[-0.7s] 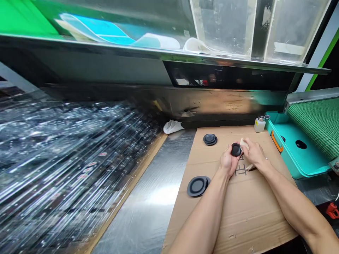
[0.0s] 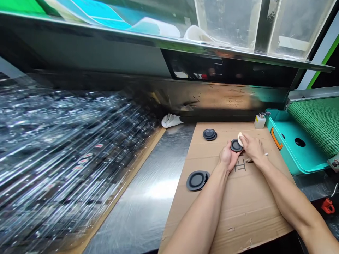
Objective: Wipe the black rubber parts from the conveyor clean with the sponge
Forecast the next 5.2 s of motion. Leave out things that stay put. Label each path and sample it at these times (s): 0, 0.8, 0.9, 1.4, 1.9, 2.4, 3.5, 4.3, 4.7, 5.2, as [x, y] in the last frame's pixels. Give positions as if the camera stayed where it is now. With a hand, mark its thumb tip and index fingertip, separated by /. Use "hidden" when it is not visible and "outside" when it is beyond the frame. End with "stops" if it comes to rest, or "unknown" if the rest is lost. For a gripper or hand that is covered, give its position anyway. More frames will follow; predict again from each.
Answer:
black round rubber part: [236, 145] [232, 146] [231, 145] [234, 149] [240, 153] [241, 154] [236, 147] [238, 148] [236, 145] [230, 144]
cream half-round sponge: [240, 139] [256, 144] stops
small white cloth: [249, 160] [253, 159] [251, 159] [244, 142] [243, 147] [242, 148] [236, 147] [242, 144] [242, 145] [243, 148]
left hand: [229, 142]/[237, 139] [224, 141]/[233, 137] [225, 141]/[232, 136] [224, 140]/[240, 144] [234, 140]/[244, 150] [236, 141]/[244, 150] [232, 142]/[240, 140] [233, 143]/[240, 141] [231, 141]/[240, 141] [224, 140]/[231, 139]
right hand: [238, 142]/[239, 138] [251, 160]/[254, 151] [253, 163]/[254, 158] [246, 142]/[243, 143] [243, 147]/[242, 149] [242, 147]/[241, 149] [237, 149]/[235, 150] [242, 148]/[240, 149] [235, 152]/[233, 154] [242, 144]/[243, 149]

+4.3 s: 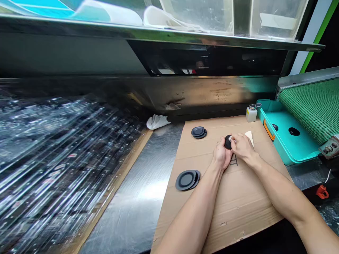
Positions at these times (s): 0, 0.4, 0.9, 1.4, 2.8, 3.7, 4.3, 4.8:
black round rubber part: [228, 143] [226, 140] [220, 140] [214, 136] [221, 144] [194, 180] [190, 166] [189, 167]
small white cloth: [231, 138] [232, 140] [233, 142] [239, 158] [239, 158] [235, 157] [233, 152] [232, 147]
left hand: [222, 138]/[230, 136] [220, 137]/[229, 135] [213, 136]/[220, 134] [204, 128]/[218, 130] [215, 142]/[220, 145] [204, 188]/[203, 167] [204, 161]/[201, 146] unknown
right hand: [233, 142]/[230, 144] [224, 148]/[222, 150] [231, 139]/[234, 144] [241, 140]/[243, 133] [243, 138]/[243, 133] [231, 160]/[233, 156] [231, 156]/[232, 153] unknown

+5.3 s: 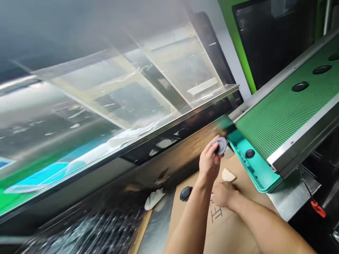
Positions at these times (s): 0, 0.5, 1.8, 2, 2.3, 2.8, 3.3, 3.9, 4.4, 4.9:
black round rubber part: [220, 145] [206, 189] [209, 190] [209, 190] [209, 189] [208, 189] [204, 190] [207, 190] stops
small white cloth: [208, 189] [205, 184] [206, 181] [209, 161] [220, 144] [221, 141] [196, 187] [203, 189] [201, 194] [205, 194]
left hand: [220, 145]/[221, 140] [199, 186]/[203, 185] [201, 187]/[206, 181] [201, 187]/[207, 181] [200, 186]/[206, 182] [199, 185]/[205, 181] [200, 185]/[202, 184] [200, 188]/[204, 182] stops
right hand: [214, 197]/[214, 195] [207, 186]/[208, 185] [210, 184]/[211, 184] [211, 163]/[214, 161] [221, 142]/[223, 142] [222, 140]/[222, 139] [203, 188]/[204, 188] [205, 191]/[206, 193] [207, 191]/[207, 192] [210, 192]/[209, 192]

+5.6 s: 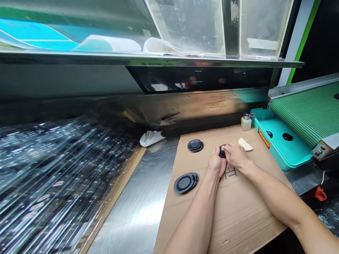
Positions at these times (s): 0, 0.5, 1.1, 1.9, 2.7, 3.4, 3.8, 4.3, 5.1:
small white cloth: [225, 149] [227, 145] [229, 161] [221, 153] [228, 145] [222, 149] [221, 153] [224, 158] [228, 167]
right hand: [226, 151]/[224, 153] [228, 146]/[227, 148] [229, 156]/[229, 159] [223, 155]/[222, 157] [228, 149]/[228, 152] [226, 151]/[223, 152] [222, 153]/[221, 155] [224, 153]/[222, 154] [225, 161]/[226, 164]

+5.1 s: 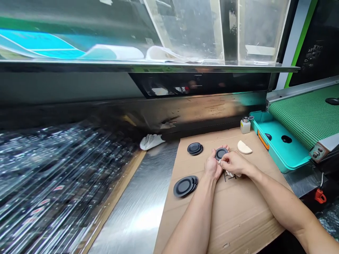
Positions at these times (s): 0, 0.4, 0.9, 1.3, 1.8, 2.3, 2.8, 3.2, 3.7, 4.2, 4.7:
cream half-round sponge: [244, 147] [241, 144] [218, 154] [224, 145] [219, 155] [225, 146] [228, 156] [227, 161] [227, 148] [224, 149] [240, 142]
small white cloth: [227, 169] [241, 183] stops
left hand: [214, 149]/[221, 146] [208, 149]/[215, 143] [215, 148]/[223, 144] [215, 148]/[223, 143] [216, 149]/[223, 144] [215, 149]/[222, 144] [216, 149]/[223, 144] [218, 149]/[225, 147] [216, 150]/[224, 145] [218, 150]/[225, 145] [214, 150]/[222, 146]
right hand: [224, 164]/[225, 167] [240, 147]/[241, 143] [221, 155]/[219, 151] [224, 152]/[224, 144] [223, 155]/[221, 152] [222, 153]/[227, 147] [227, 154]/[228, 149] [226, 157]/[225, 157] [226, 151]/[226, 148] [224, 151]/[225, 145] [242, 141]/[243, 141]

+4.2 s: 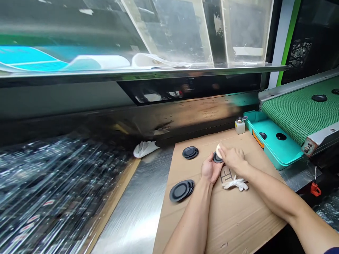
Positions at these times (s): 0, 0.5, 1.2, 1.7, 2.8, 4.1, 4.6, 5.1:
black round rubber part: [218, 157] [219, 155] [218, 152] [219, 154] [193, 150] hidden hidden hidden
cream half-round sponge: [219, 151] [235, 142] [235, 145] [235, 145] [233, 146] [236, 147] stops
red air blow gun: [315, 189] [315, 189] [315, 189] [315, 189] hidden [312, 189] [305, 231] outside
left hand: [213, 152]/[221, 147] [209, 153]/[217, 148] [228, 154]/[210, 142] [222, 152]/[216, 150] [199, 158]/[198, 147] outside [248, 240]/[251, 236] [251, 239]/[251, 235]
right hand: [219, 153]/[221, 146] [237, 142]/[239, 141] [236, 145]/[239, 145] [235, 145]/[238, 143] [234, 147]/[236, 146] [306, 190]/[306, 186] unknown

